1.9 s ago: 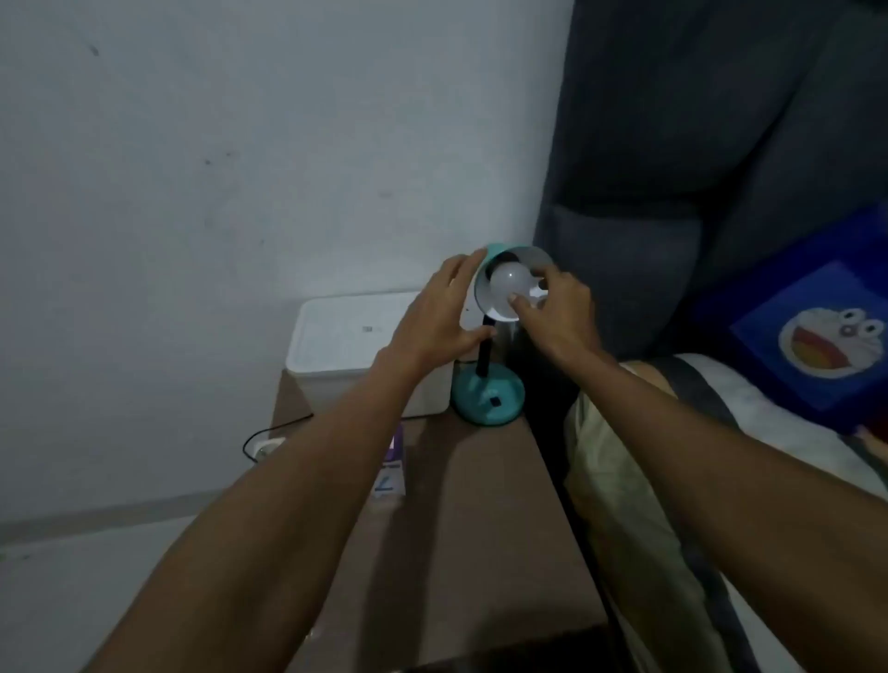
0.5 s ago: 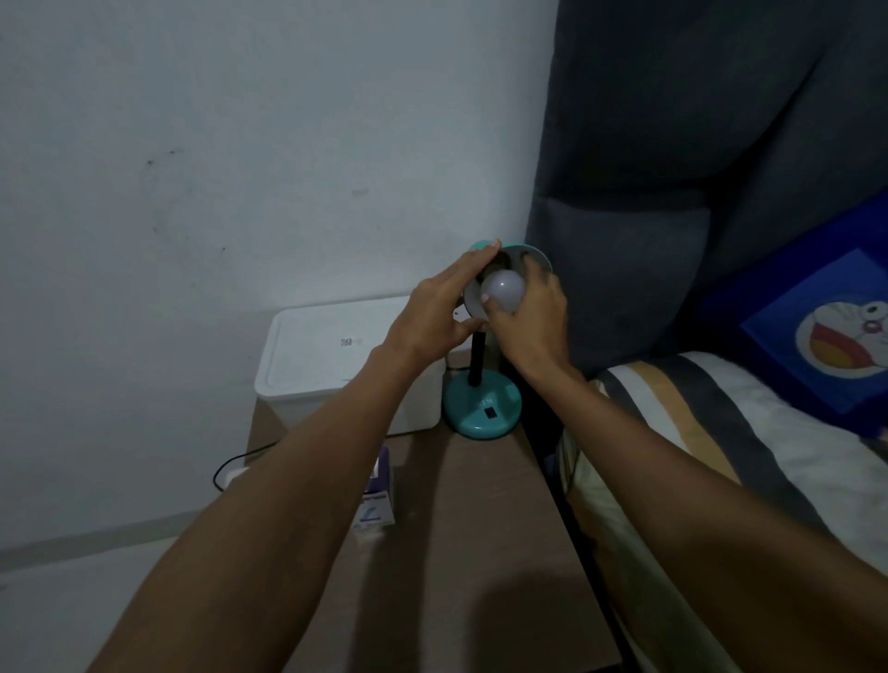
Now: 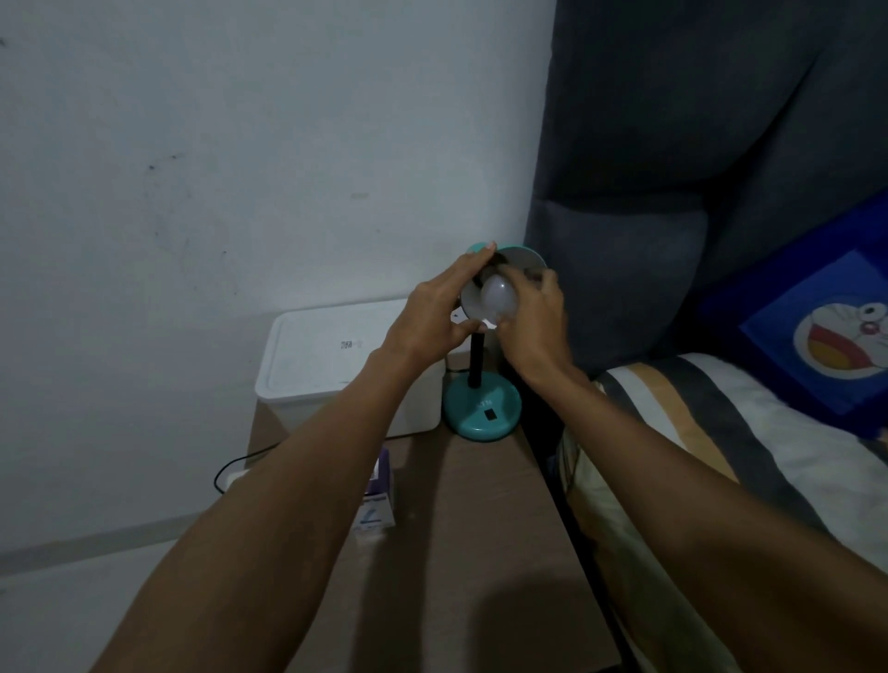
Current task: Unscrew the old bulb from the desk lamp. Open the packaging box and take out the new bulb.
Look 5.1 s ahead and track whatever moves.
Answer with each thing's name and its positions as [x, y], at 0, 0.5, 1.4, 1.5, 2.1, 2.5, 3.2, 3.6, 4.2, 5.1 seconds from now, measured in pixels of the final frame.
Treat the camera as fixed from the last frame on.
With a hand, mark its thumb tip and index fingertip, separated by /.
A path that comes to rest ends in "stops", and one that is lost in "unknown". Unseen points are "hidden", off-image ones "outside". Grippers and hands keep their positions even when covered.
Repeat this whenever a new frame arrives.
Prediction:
white light bulb: [498, 294] [502, 291] [497, 292] [498, 292] [503, 290] [503, 287] [503, 283] [508, 284] [472, 363] [428, 471]
left hand: [488, 326]/[484, 246] [486, 326]/[487, 247] [486, 325]/[485, 248] [487, 326]/[486, 247] [485, 326]/[486, 246] [485, 326]/[488, 246] [484, 324]/[484, 246] [482, 328]/[484, 246] [414, 428]/[384, 357] [394, 504]/[349, 442]
right hand: [495, 314]/[503, 267] [491, 295]/[517, 269] [485, 308]/[508, 263] [488, 304]/[510, 275] [489, 305]/[517, 269] [485, 301]/[503, 261] [491, 298]/[517, 257] [506, 305]/[510, 259] [466, 375]/[480, 338] [411, 457]/[438, 448]

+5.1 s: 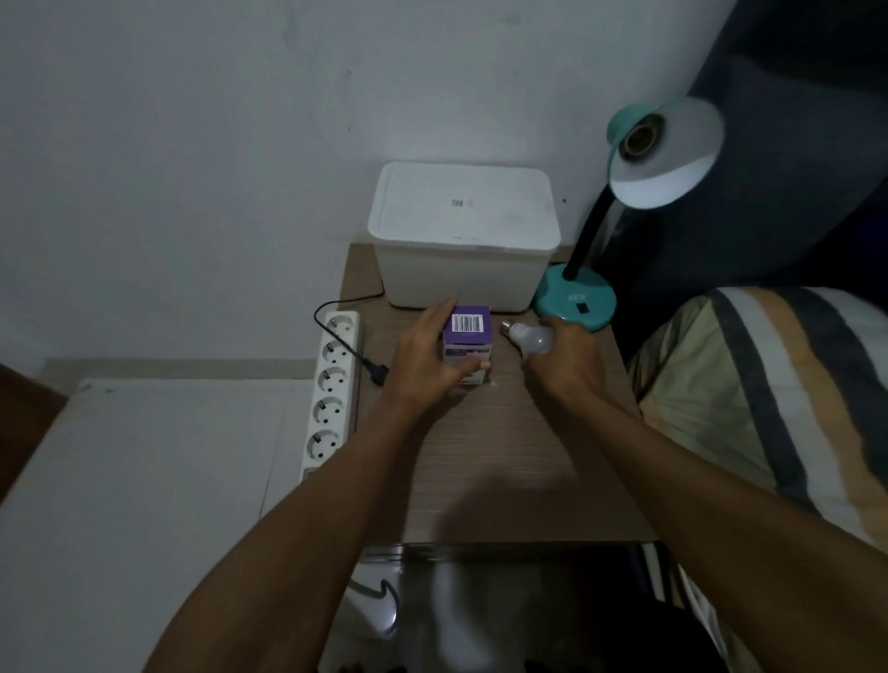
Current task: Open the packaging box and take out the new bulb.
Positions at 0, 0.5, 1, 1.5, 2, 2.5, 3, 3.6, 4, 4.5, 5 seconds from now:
white light bulb: [530, 337] hidden hidden hidden hidden [553, 329] stops
white light bulb: hidden hidden hidden [474, 323] [467, 318] [464, 326] [467, 312] [510, 341] [522, 368] [518, 378] [545, 350]
left hand: [489, 363]/[451, 299] [479, 365]/[449, 295] [479, 364]/[449, 297] [476, 363]/[451, 295] [475, 364]/[444, 290] [476, 363]/[445, 289] [479, 363]/[444, 291] [483, 367]/[439, 287] [483, 368]/[441, 293] [476, 365]/[450, 295] [498, 358]/[451, 275]
right hand: [513, 323]/[534, 324] [479, 336]/[470, 316] [476, 336]/[471, 323] [494, 267]/[504, 263] [468, 320]/[478, 311] [461, 337]/[461, 314] [476, 284]/[477, 270] [502, 266]/[484, 292] [492, 306]/[487, 307] [479, 332]/[490, 309] [533, 305]/[534, 296]

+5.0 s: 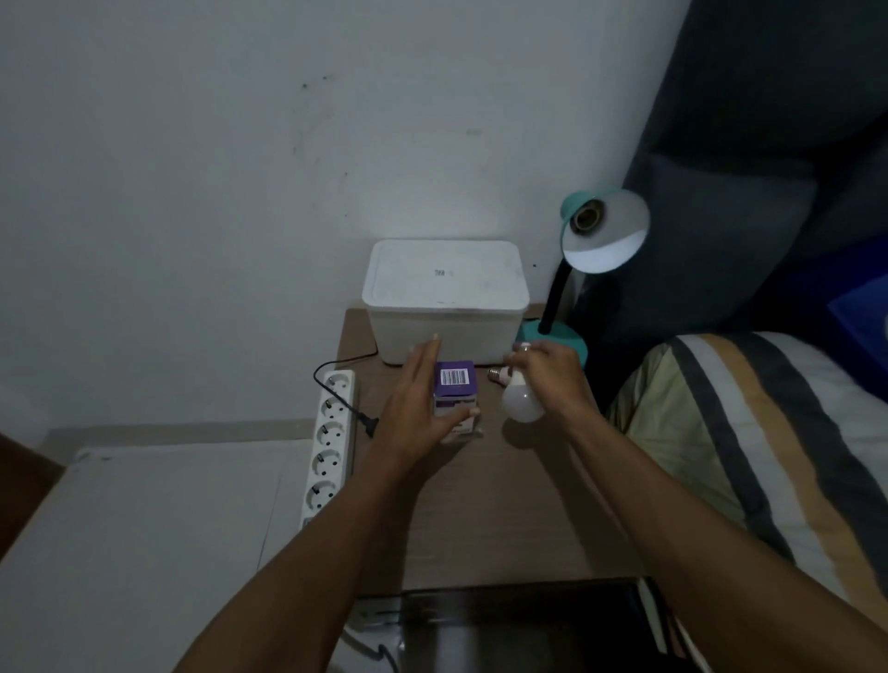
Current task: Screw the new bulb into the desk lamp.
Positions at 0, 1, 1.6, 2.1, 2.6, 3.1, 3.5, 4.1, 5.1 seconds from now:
white light bulb: [522, 397] [620, 238] [608, 234] stops
left hand: [480, 406]/[435, 334] [590, 281]/[589, 186] [591, 265]/[587, 189] stops
right hand: [508, 357]/[509, 350] [602, 251]/[622, 220] [595, 245]/[619, 212] [602, 244]/[627, 210] [598, 235]/[625, 212] [609, 221]/[631, 213] [597, 234]/[625, 214] [614, 217]/[631, 217] [608, 216]/[628, 207]

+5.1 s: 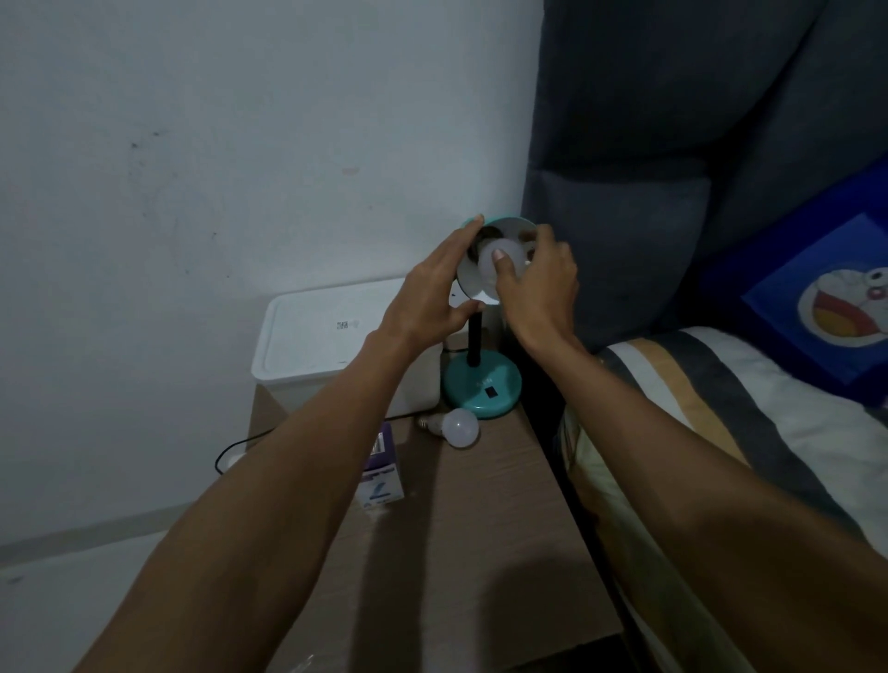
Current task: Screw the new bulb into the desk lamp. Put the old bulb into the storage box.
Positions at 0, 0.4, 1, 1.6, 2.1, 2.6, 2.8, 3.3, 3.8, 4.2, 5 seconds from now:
white storage box lid: [344, 326] [344, 326] [344, 326] [344, 326] [344, 326] [344, 326] [344, 326] [354, 323] [354, 324] [333, 301] [370, 532]
left hand: [487, 298]/[469, 217] [485, 301]/[469, 219] [484, 302]/[472, 221] [483, 301]/[469, 221] [483, 301]/[472, 222] [489, 299]/[465, 215] [439, 288]/[395, 226] [324, 362]/[266, 325] [324, 371]/[283, 322] [303, 359]/[248, 300] outside/[261, 570]
right hand: [498, 249]/[520, 235] [496, 247]/[524, 245] [484, 260]/[514, 236] [496, 247]/[520, 253] [491, 253]/[522, 247] [499, 234]/[531, 222] [439, 224]/[462, 202] [353, 352]/[415, 307] [352, 366]/[409, 323] [341, 345]/[399, 290] [406, 638]/[474, 507]

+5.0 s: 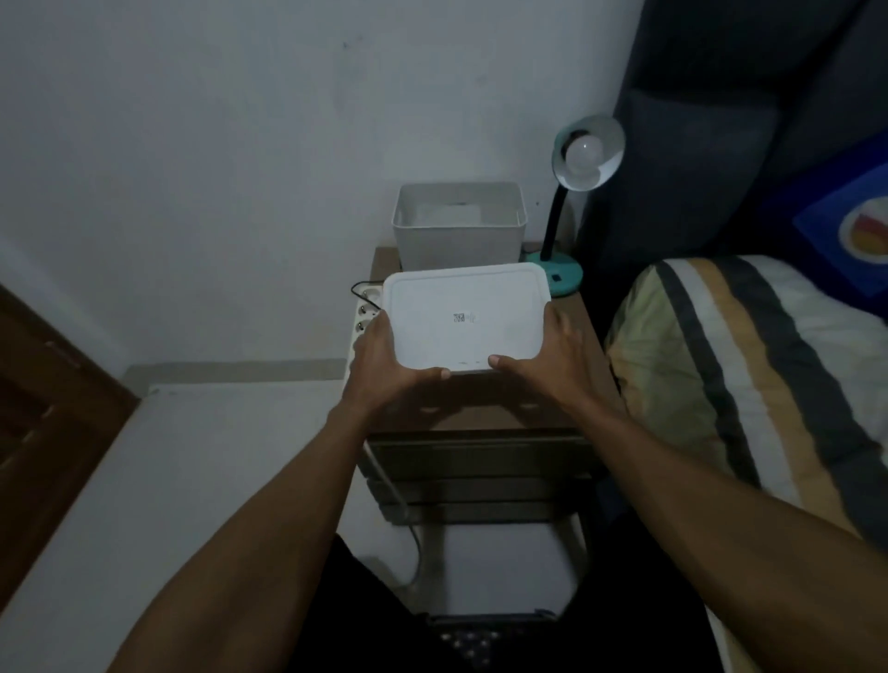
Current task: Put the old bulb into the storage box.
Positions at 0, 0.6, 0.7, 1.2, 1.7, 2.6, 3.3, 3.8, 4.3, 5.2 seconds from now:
white light bulb: [523, 297] [523, 297] [523, 297] [523, 297] [518, 292] [493, 212] hidden hidden hidden hidden
white storage box lid: [466, 318] [472, 375] [472, 380] [473, 382] [473, 382] [473, 382] [473, 382] [473, 382] [473, 382] [474, 333]
left hand: [451, 367]/[402, 314] [459, 424]/[406, 376] [460, 429]/[405, 383] [447, 322]/[401, 319] [451, 223]/[397, 192] [452, 220]/[413, 201] [451, 223]/[407, 200] [442, 235]/[393, 207] [463, 351]/[417, 342] [462, 357]/[411, 321]
right hand: [489, 356]/[540, 307] [495, 411]/[545, 370] [493, 415]/[543, 373] [506, 349]/[538, 329] [514, 296]/[528, 274] [493, 217]/[502, 194] [464, 222]/[470, 213] [482, 207]/[492, 193] [510, 364]/[526, 347] [523, 348]/[545, 315]

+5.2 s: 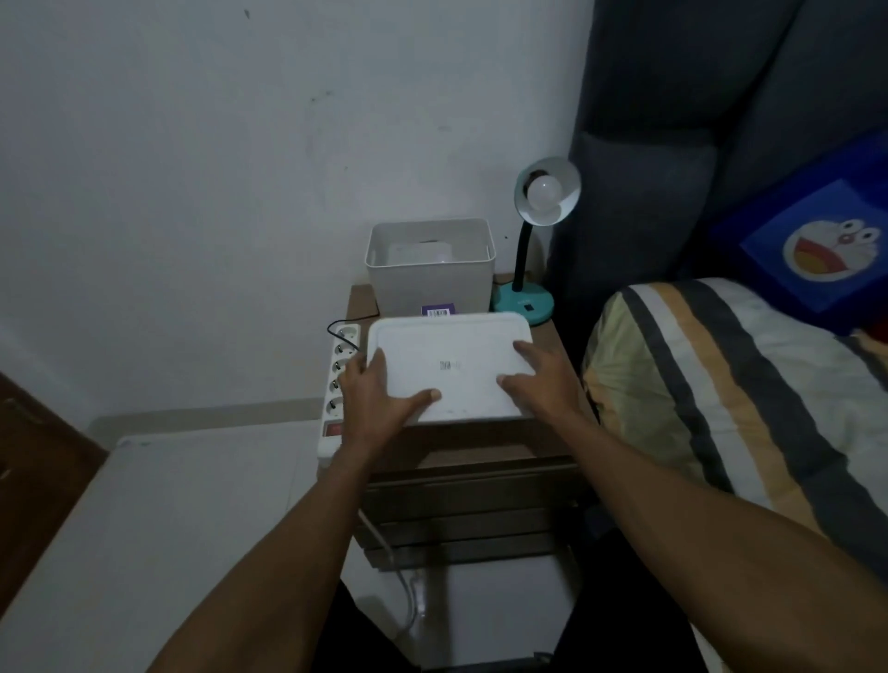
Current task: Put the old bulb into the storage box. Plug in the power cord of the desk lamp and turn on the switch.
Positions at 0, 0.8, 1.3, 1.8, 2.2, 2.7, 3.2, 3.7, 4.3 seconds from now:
white storage box lid: [450, 366] [427, 238] stops
black power plug with cord: [377, 363] [377, 363] [377, 363] [377, 363] [377, 363] [371, 356] [343, 322] [338, 340] [343, 345]
left hand: [438, 391]/[386, 358] [416, 245]/[379, 246] [417, 243]/[388, 246] [409, 246]/[374, 244] [366, 314]/[335, 295] [373, 380]/[345, 347] [370, 380]/[346, 344] [367, 380]/[344, 344] [368, 377]/[339, 339]
right hand: [498, 378]/[518, 344] [463, 242]/[484, 225] [465, 242]/[482, 236] [461, 235]/[476, 227] [386, 272]/[382, 270] [369, 357]/[367, 353] [341, 324]/[336, 316] [337, 342]/[333, 335] [343, 346]/[340, 343]

